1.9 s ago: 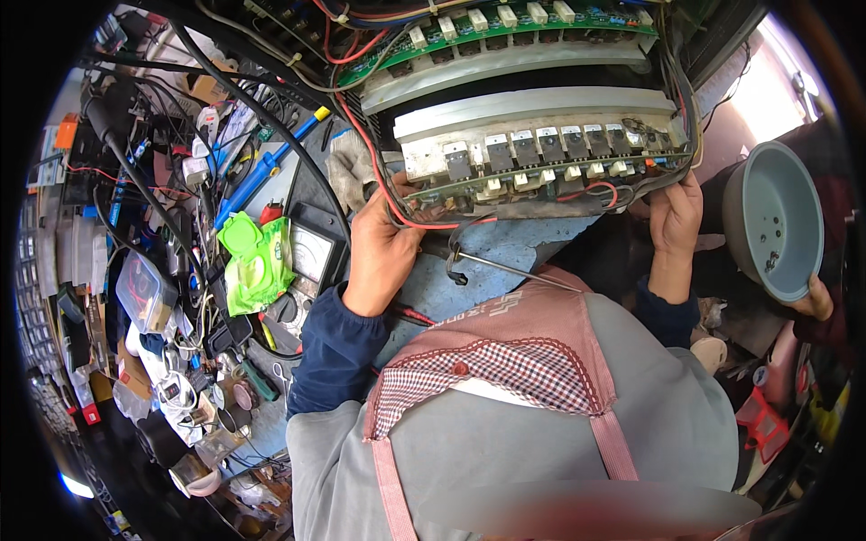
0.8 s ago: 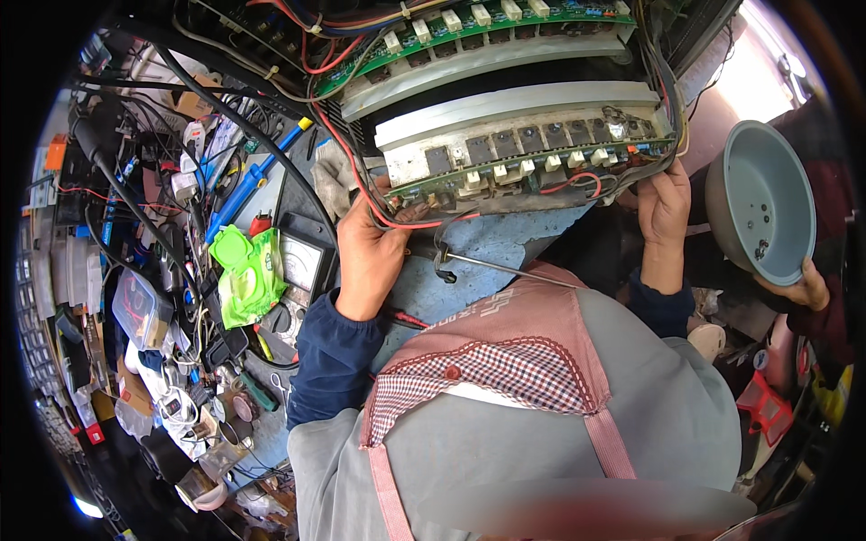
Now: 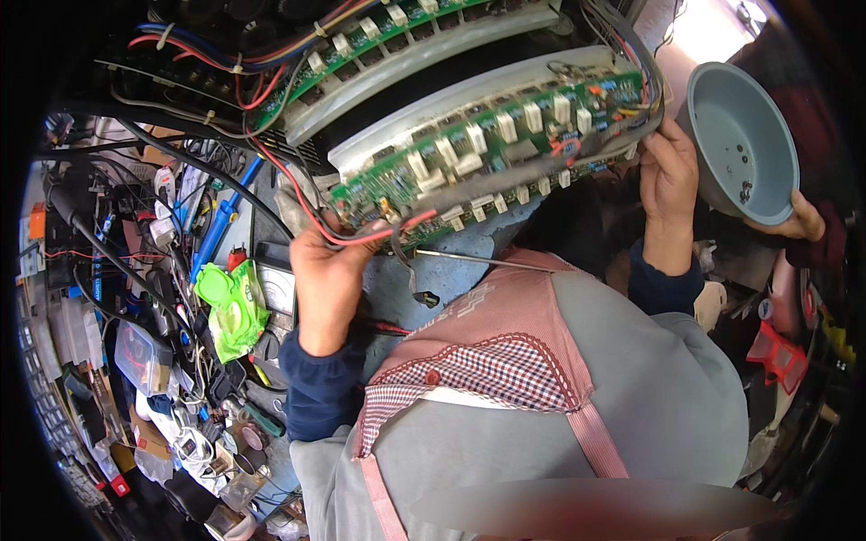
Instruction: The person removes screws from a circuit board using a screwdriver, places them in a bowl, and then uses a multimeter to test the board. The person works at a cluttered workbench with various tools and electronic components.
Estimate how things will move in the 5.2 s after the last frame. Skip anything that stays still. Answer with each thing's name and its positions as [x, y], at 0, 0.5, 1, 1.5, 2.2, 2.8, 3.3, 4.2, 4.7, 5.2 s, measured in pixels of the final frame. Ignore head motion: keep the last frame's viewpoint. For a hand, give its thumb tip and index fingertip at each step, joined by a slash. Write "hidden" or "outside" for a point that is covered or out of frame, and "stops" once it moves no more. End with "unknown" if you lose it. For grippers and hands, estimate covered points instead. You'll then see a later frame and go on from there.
green circuit board: [484, 146] [474, 147] [475, 145] [473, 153] [477, 146] [475, 139] [473, 139] [465, 124] [473, 126] [474, 113]
aluminium heat sink: [467, 103] [486, 201] [525, 203] stops
left hand: [380, 230]/[371, 217] [363, 171]/[348, 190] [347, 179]/[351, 176] [334, 189]/[338, 192] [333, 187]/[339, 179] [331, 186]/[336, 173] [323, 185]/[330, 169] [303, 169]/[307, 160] [280, 214]/[297, 174] [276, 218]/[279, 174]
right hand: [647, 129]/[633, 104] [603, 93]/[588, 92] [612, 114]/[589, 99] [601, 131]/[592, 98] [592, 138]/[579, 98] [594, 131]/[586, 82] [599, 120]/[596, 71] [624, 101]/[619, 57] [637, 96]/[635, 49] [653, 95]/[653, 51]

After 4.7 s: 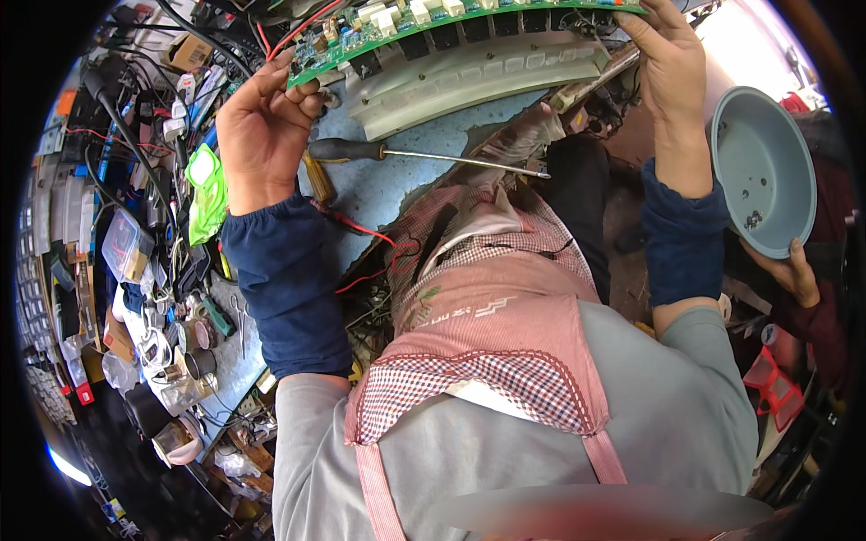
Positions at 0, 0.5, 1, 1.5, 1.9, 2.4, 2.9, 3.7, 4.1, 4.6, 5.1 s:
green circuit board: [447, 14] outside outside outside outside outside outside outside outside stops
left hand: [267, 75]/[291, 48] [263, 79]/[277, 51] [253, 58]/[266, 42] [253, 62]/[272, 43] [249, 61]/[273, 42] [249, 49]/[277, 37] [253, 41]/[283, 31] [285, 29]/[326, 29] [288, 22]/[326, 23] stops
right hand: [622, 16]/outside [634, 8]/outside [644, 7]/outside outside outside outside outside outside [654, 13]/outside [656, 27]/[641, 10] [646, 33]/[643, 21]

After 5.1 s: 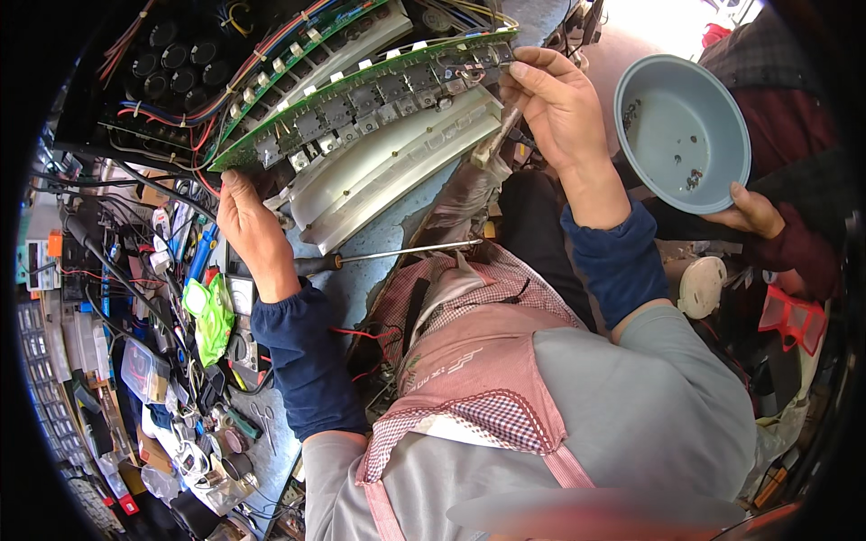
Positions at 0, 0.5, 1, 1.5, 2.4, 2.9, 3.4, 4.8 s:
green circuit board: [355, 95] [354, 93] [351, 92] [350, 95] [352, 95] [353, 95] [354, 95] [314, 83]
small translucent insulator pad: [506, 76] [503, 108] [483, 116] [479, 116] [479, 113] [478, 111] [478, 110] hidden
right hand: [524, 66]/[518, 54] [515, 112]/[511, 104] [488, 122]/[494, 116] [483, 118]/[489, 114] [480, 136]/[486, 117] [488, 121]/[491, 114] [492, 124]/[489, 111] [509, 6]/outside

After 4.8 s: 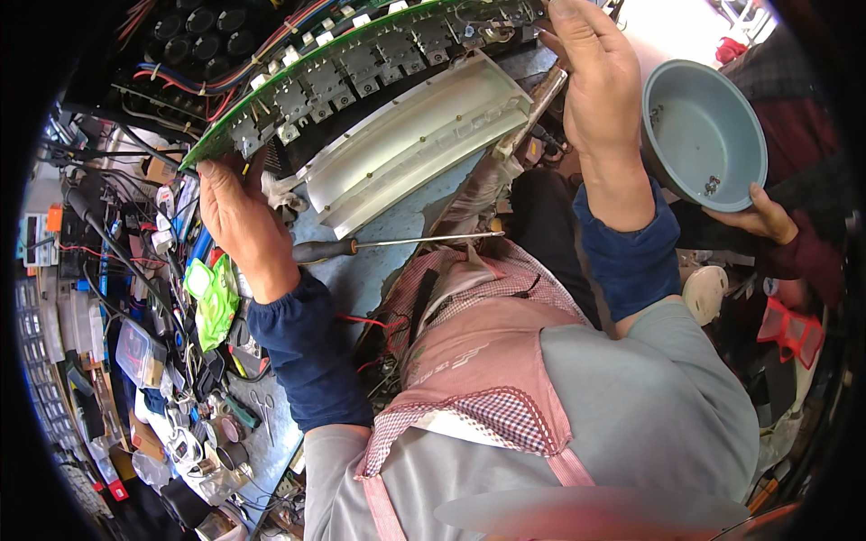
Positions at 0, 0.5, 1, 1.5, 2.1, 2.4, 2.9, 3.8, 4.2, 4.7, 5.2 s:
green circuit board: [352, 57] [357, 61] [353, 60] [358, 64] [354, 60] [352, 60] [350, 66] [356, 67] [350, 74] [370, 114] [380, 124]
left hand: [198, 164]/[223, 132] [202, 165]/[226, 134] [195, 164]/[212, 133] [200, 164]/[221, 135] [193, 168]/[215, 140] [194, 166]/[216, 136] [200, 166]/[219, 135] [209, 163]/[226, 139] [214, 172]/[229, 148] [260, 192]/[272, 180] [273, 196]/[289, 180]
right hand: [556, 4]/outside [557, 10]/outside [557, 13]/[532, 0] [548, 16]/[523, 9] [539, 17]/[523, 8] [545, 15]/[530, 1] [545, 17]/[529, 4] [543, 20]/[529, 4] [524, 25]/[511, 3] [507, 49]/[498, 45] [502, 66]/[499, 55]

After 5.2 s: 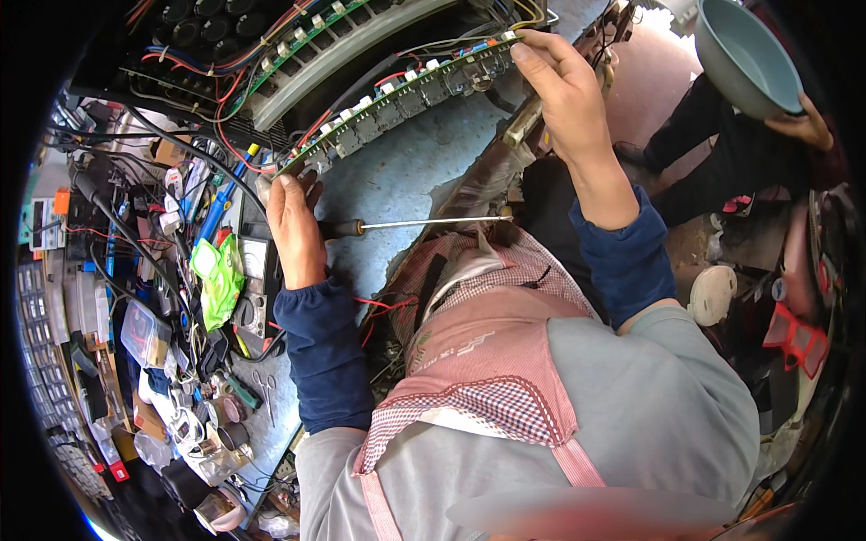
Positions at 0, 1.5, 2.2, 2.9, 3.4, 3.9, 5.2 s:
green circuit board: [390, 105] [392, 102] [417, 93] [424, 95] [428, 94] [442, 121] [429, 145]
small translucent insulator pad: hidden hidden hidden [478, 90] [523, 90] [589, 78] outside
left hand: [281, 177]/[298, 162] [288, 187]/[275, 182] [404, 113]/[390, 72] [400, 110]/[392, 73] [412, 112]/[403, 71] [461, 154]/[437, 98] [455, 231]/[443, 222]
right hand: [513, 49]/[511, 39] [499, 20]/[490, 13] [525, 32]/[519, 24] [488, 86]/[483, 89] [533, 97]/[534, 100] [600, 85]/[599, 85] outside/[646, 2]

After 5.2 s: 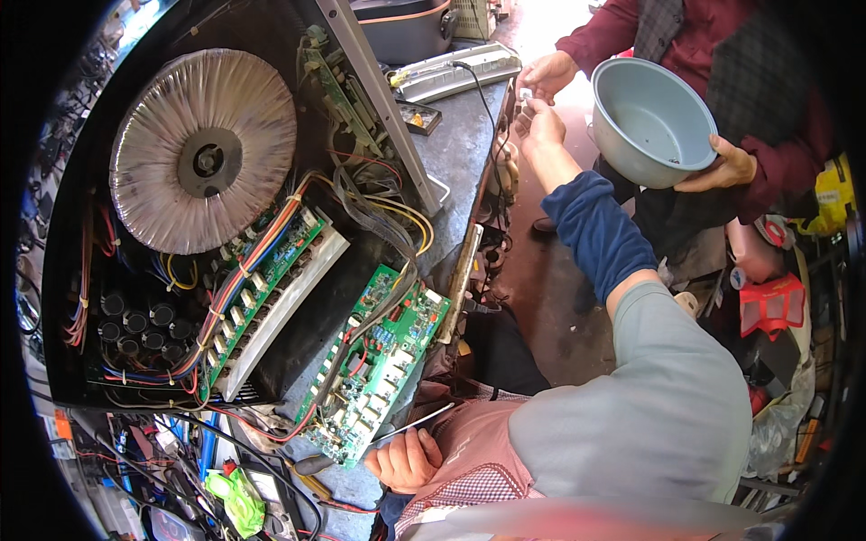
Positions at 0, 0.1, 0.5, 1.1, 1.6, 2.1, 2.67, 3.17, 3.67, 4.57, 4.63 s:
green circuit board: [375, 365] [375, 365] [375, 365] [375, 365] [375, 365] [375, 365] [375, 365] [375, 365] [375, 365] [354, 360] [354, 359]
long black-handled screwdriver: [384, 437] [384, 437] [384, 437] [384, 437] [384, 437] [384, 437] [380, 426] [369, 458] [377, 486] stops
left hand: [421, 431]/[409, 428] [420, 431]/[408, 427] [419, 431]/[409, 429] [421, 433]/[408, 433] [427, 426]/[418, 424] [431, 434]/[425, 438] [340, 473]/[315, 459] [320, 473]/[312, 450] [338, 465]/[316, 449] [301, 451]/[290, 445] [303, 452]/[291, 447]
right hand: [528, 98]/[526, 101] [527, 95]/[526, 98] [500, 99]/[501, 92] [489, 91]/[507, 65] [491, 90]/[491, 84] [520, 324]/[520, 314] [463, 364]/[456, 354] [453, 469]/[449, 461] [465, 291]/[461, 276] [428, 246]/[420, 246] [428, 247]/[420, 247]

